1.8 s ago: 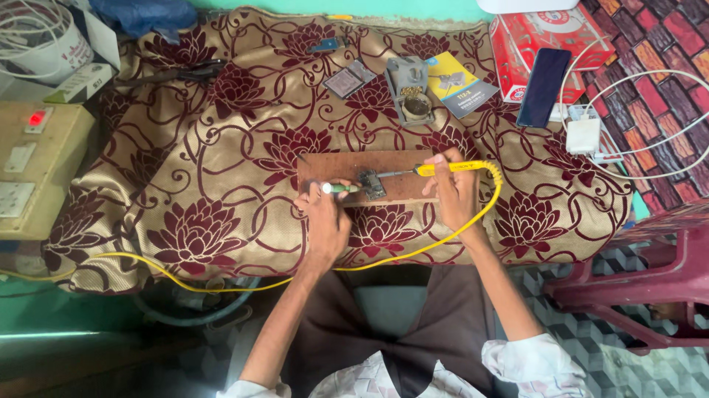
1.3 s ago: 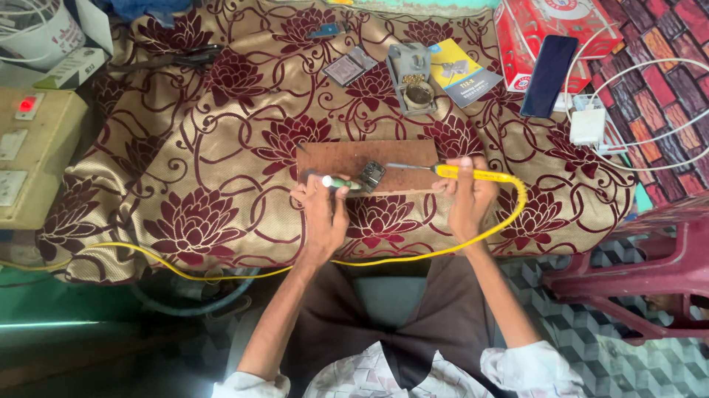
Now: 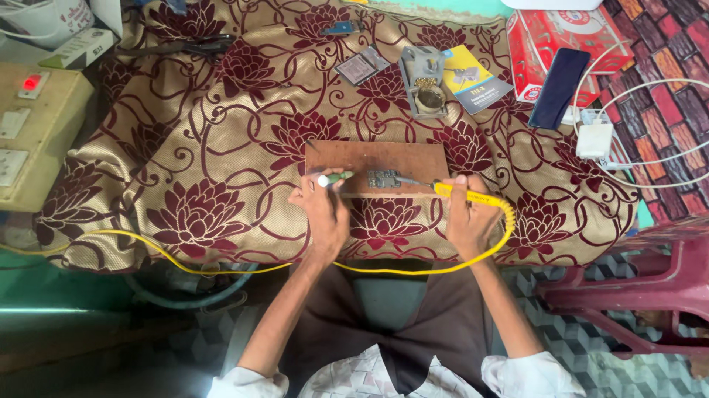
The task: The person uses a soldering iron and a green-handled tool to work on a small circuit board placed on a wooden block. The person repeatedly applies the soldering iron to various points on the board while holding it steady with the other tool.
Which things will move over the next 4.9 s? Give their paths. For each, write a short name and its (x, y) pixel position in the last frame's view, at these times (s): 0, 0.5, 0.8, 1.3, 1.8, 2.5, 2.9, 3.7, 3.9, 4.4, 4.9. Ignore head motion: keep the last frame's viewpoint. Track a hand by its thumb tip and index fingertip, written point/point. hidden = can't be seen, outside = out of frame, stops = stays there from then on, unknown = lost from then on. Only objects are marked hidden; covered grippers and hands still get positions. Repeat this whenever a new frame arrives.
yellow soldering iron: (448, 191) (484, 217) (511, 207) (523, 210) (502, 188) (510, 181) (518, 187) (514, 174) (511, 176) (512, 181) (512, 182)
green-handled screwdriver with white cap: (336, 178) (359, 194) (372, 200) (381, 197) (379, 174) (393, 164) (397, 167) (397, 157) stops
left hand: (336, 190)/(339, 175) (358, 207)/(362, 194) (374, 206)/(376, 196) (380, 217)/(387, 194) (376, 193)/(385, 173) (391, 181)/(402, 162) (393, 183)/(405, 165) (393, 175)/(403, 152) (393, 177)/(404, 153) stops
right hand: (458, 177)/(446, 185) (499, 219)/(490, 208) (517, 218)/(519, 202) (543, 210)/(523, 204) (524, 183)/(503, 180) (529, 178)/(513, 175) (536, 186)/(522, 180) (533, 171)/(517, 168) (529, 172)/(514, 170) (530, 177)/(515, 177) (528, 177)/(515, 178)

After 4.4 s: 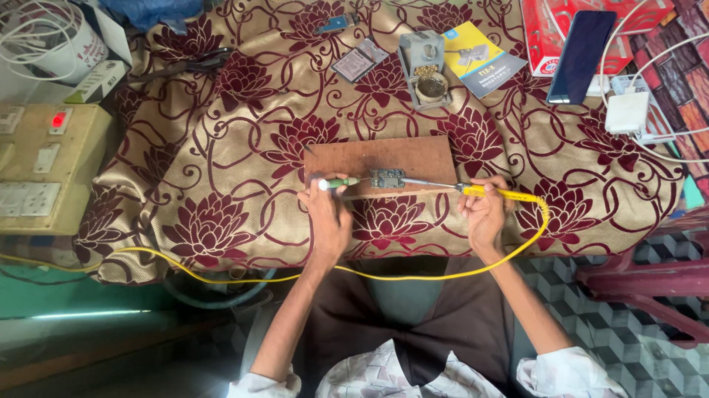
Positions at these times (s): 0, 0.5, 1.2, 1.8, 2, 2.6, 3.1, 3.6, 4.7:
yellow soldering iron: (473, 190) (476, 190) (470, 189) (478, 184) (477, 184) (464, 195) (418, 191) (397, 179) (381, 166)
green-handled screwdriver with white cap: (337, 184) (340, 182) (343, 186) (347, 187) (347, 185) (332, 203) (314, 209) (308, 207) (311, 204)
left hand: (337, 201)/(343, 180) (339, 199)/(344, 180) (343, 199)/(351, 184) (344, 205)/(355, 183) (347, 204)/(356, 184) (334, 222)/(341, 200) (315, 228)/(322, 209) (311, 225)/(317, 206) (312, 221)/(318, 201)
right hand: (491, 185)/(477, 185) (491, 184)/(479, 186) (481, 179)/(473, 183) (497, 177)/(483, 178) (495, 179)/(481, 181) (483, 190)/(469, 188) (429, 177)/(421, 189) (403, 162)/(402, 178) (370, 156)/(387, 171)

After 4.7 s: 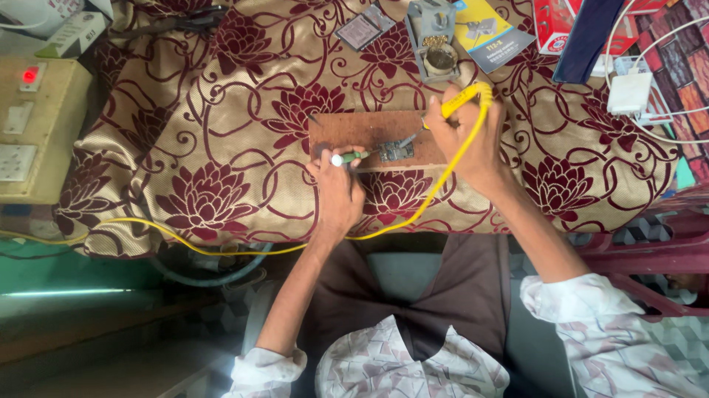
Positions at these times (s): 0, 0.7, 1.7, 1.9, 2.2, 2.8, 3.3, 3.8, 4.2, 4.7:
yellow soldering iron: (439, 114) (443, 120) (530, 62) (514, 62) (517, 59) (553, 126) (528, 138) (524, 136) (531, 147) (539, 148)
green-handled screwdriver with white cap: (350, 158) (347, 159) (381, 140) (380, 136) (380, 136) (389, 144) (387, 144) (398, 150) (397, 153) (398, 158)
left hand: (350, 177)/(358, 155) (349, 176)/(357, 156) (384, 156)/(391, 141) (383, 152)/(391, 135) (383, 157)/(389, 138) (392, 166)/(402, 146) (391, 160)/(400, 148) (400, 156)/(409, 149) (400, 162)/(409, 151) (405, 160)/(405, 152)
right hand: (429, 102)/(444, 119) (437, 102)/(448, 115) (538, 59)/(535, 49) (521, 62)/(515, 51) (519, 63)/(514, 51) (586, 120)/(553, 125) (553, 130)/(528, 132) (546, 127)/(526, 131) (556, 136)/(532, 139) (567, 139)/(540, 141)

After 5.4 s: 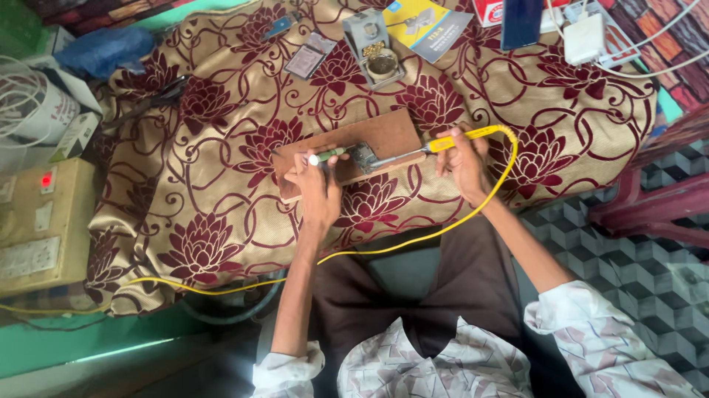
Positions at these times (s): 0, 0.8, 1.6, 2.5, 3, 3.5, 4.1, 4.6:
yellow soldering iron: (441, 145) (439, 152) (433, 148) (442, 140) (436, 124) (442, 81) (383, 50) (393, 55)
green-handled screwdriver with white cap: (326, 156) (315, 181) (305, 180) (299, 183) (299, 177) (298, 172) (300, 159) (304, 163)
small circuit board: (364, 157) (361, 172) (355, 168) (355, 162) (363, 145) stops
left hand: (331, 167)/(333, 154) (320, 195)/(326, 180) (313, 183)/(321, 182) (306, 189)/(306, 181) (309, 185)/(304, 176) (305, 186)/(299, 170) (305, 167)/(304, 156) (311, 175)/(309, 164)
right hand: (456, 127)/(440, 135) (452, 135)/(437, 143) (444, 135)/(430, 138) (457, 129)/(441, 133) (457, 118)/(437, 117) (449, 88)/(447, 70) (385, 49)/(379, 37) (398, 59)/(394, 46)

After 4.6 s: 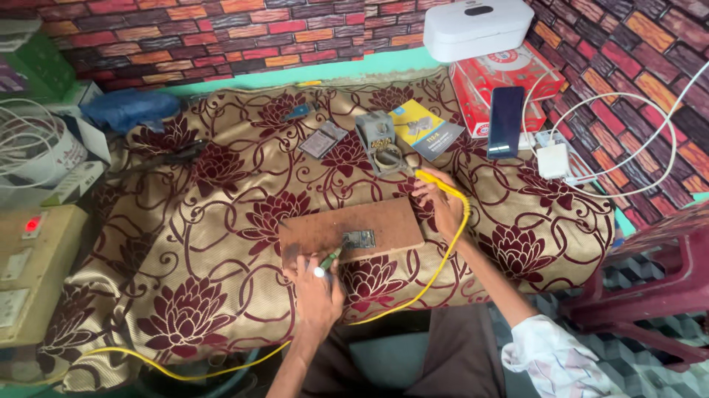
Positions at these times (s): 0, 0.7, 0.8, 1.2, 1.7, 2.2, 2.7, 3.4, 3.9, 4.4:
yellow soldering iron: (424, 176) (518, 222) (515, 223) (487, 234) (483, 236) (483, 230) (498, 225) (491, 234) (487, 242) (487, 236)
green-handled screwdriver with white cap: (329, 262) (367, 265) (368, 269) (353, 272) (358, 270) (362, 264) (378, 257) (375, 265) (363, 278) (369, 271)
left hand: (335, 276)/(334, 264) (374, 270)/(362, 261) (377, 275)/(365, 264) (360, 277)/(354, 268) (367, 275)/(359, 267) (375, 266)/(366, 260) (387, 260)/(378, 253) (384, 270)/(377, 264) (372, 282)/(362, 279) (378, 274)/(370, 273)
right hand: (430, 181)/(424, 168) (547, 214)/(518, 212) (545, 214)/(515, 217) (512, 224)/(491, 229) (509, 227)/(485, 228) (508, 221)/(486, 224) (520, 214)/(496, 215) (508, 224)/(490, 229) (509, 230)/(484, 234) (506, 225)/(485, 231)

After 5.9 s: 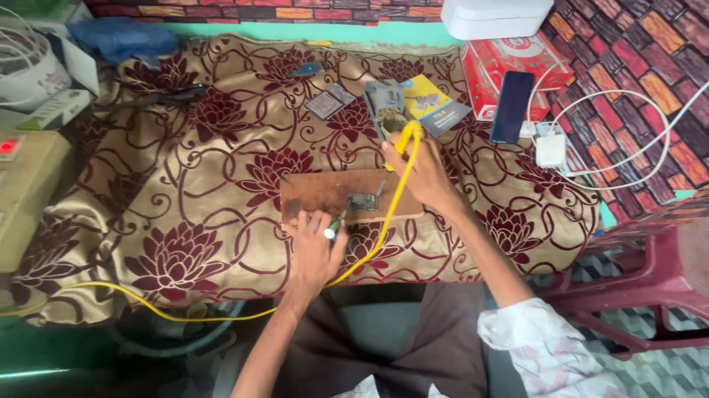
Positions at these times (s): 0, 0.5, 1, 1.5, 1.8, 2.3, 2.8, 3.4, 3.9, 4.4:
yellow soldering iron: (397, 155) (430, 177) (477, 142) (462, 128) (483, 133) (498, 183) (478, 180) (471, 182) stops
green-handled screwdriver with white cap: (335, 226) (339, 227) (346, 217) (364, 204) (369, 209) (368, 217) (361, 209) (360, 210) (360, 206) (359, 204)
left hand: (343, 230)/(335, 216) (347, 232)/(341, 225) (356, 221)/(348, 213) (374, 210)/(368, 198) (380, 215)/(373, 203) (378, 222)/(369, 214) (371, 214)/(360, 206) stops
right hand: (387, 150)/(393, 143) (429, 171)/(433, 176) (486, 143)/(480, 137) (465, 133)/(460, 123) (488, 138)/(480, 127) (521, 177)/(499, 179) (502, 171)/(479, 175) (493, 172)/(472, 177) (491, 168)/(470, 173) (481, 167)/(472, 176)

